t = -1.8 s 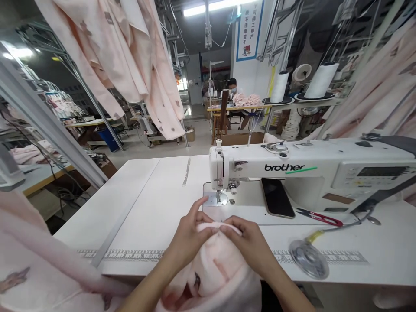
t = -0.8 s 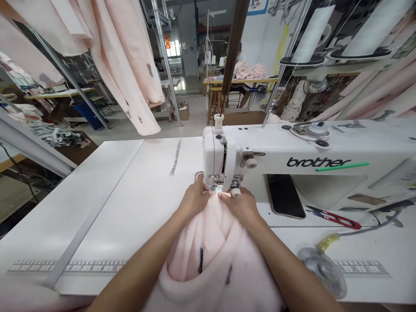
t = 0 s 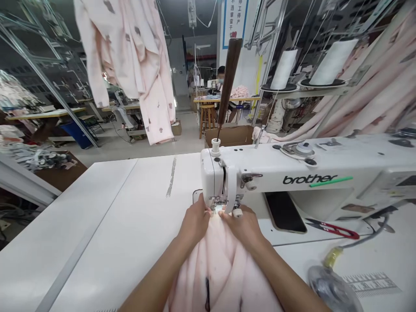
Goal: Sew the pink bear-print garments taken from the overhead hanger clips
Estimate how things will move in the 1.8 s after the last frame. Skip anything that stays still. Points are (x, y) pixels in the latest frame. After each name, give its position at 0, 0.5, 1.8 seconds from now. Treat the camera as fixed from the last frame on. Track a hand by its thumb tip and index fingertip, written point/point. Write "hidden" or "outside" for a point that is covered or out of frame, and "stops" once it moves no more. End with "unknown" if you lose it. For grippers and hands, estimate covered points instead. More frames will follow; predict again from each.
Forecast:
pink bear-print garment: (220, 272) (218, 287) (222, 283)

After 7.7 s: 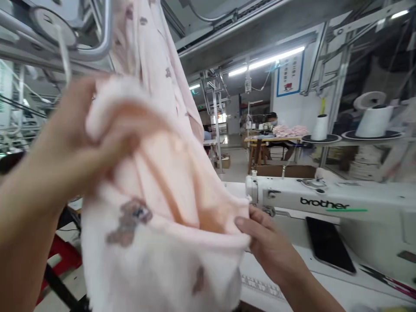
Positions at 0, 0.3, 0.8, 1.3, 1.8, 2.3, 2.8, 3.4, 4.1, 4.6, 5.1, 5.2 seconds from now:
pink bear-print garment: (162, 212) (206, 278) (223, 278) (221, 286) (215, 284) (225, 283) (240, 273) (242, 275) (244, 263) (243, 267) stops
left hand: (141, 165)/(117, 123) (190, 243)/(193, 222) (260, 273)/(260, 250) (251, 278)/(247, 247) (245, 276)/(246, 246) (248, 256)/(238, 232) (259, 236)/(251, 217) (250, 225)/(249, 213) (248, 222)/(250, 212) stops
right hand: (227, 222)/(222, 222) (244, 257)/(236, 256) (272, 282)/(279, 307) (264, 271)/(262, 284) (246, 281)/(246, 293) (253, 262)/(253, 278) (262, 236)/(266, 245) (262, 229)/(263, 232) (263, 227)/(264, 232) (264, 226)/(264, 230) stops

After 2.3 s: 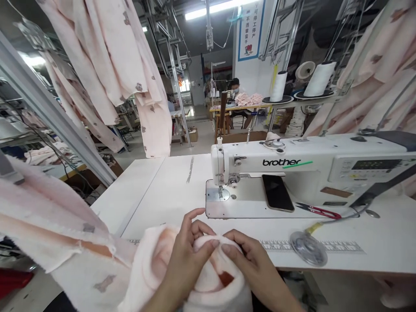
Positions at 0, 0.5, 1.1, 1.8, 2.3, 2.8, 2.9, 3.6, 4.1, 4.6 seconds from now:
pink bear-print garment: (192, 277) (209, 251) (212, 243) (213, 231) (212, 235) (212, 237) (212, 238) (211, 241) (211, 239) (212, 236)
left hand: (215, 236)/(204, 211) (226, 208)/(217, 190) (217, 195)/(215, 184) (215, 193)/(217, 183) stops
right hand: (221, 242)/(222, 256) (229, 207)/(232, 214) (228, 196)/(228, 198) (229, 193)/(229, 198) (229, 192)/(229, 196) (229, 191)/(230, 194) stops

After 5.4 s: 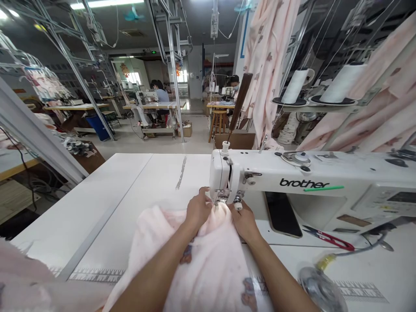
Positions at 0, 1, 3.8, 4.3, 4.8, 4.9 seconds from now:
right hand: (230, 201)/(228, 205) (227, 210)/(229, 211) unknown

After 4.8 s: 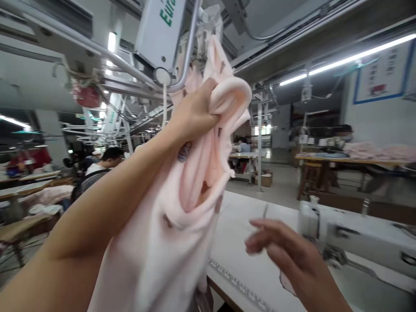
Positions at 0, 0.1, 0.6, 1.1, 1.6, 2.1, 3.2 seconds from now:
pink bear-print garment: (179, 212) (214, 217) (259, 293) (264, 305) (254, 292) (254, 285) (257, 282)
left hand: (217, 118)/(216, 97) (245, 121)/(250, 89) (257, 253)/(261, 229) (302, 309)/(305, 283) outside/(320, 297) (296, 295)/(300, 273) outside/(325, 302)
right hand: (265, 242)/(252, 228) (259, 209)/(251, 210) (302, 274)/(297, 291) outside (326, 311)/outside (324, 304)/(315, 311) outside

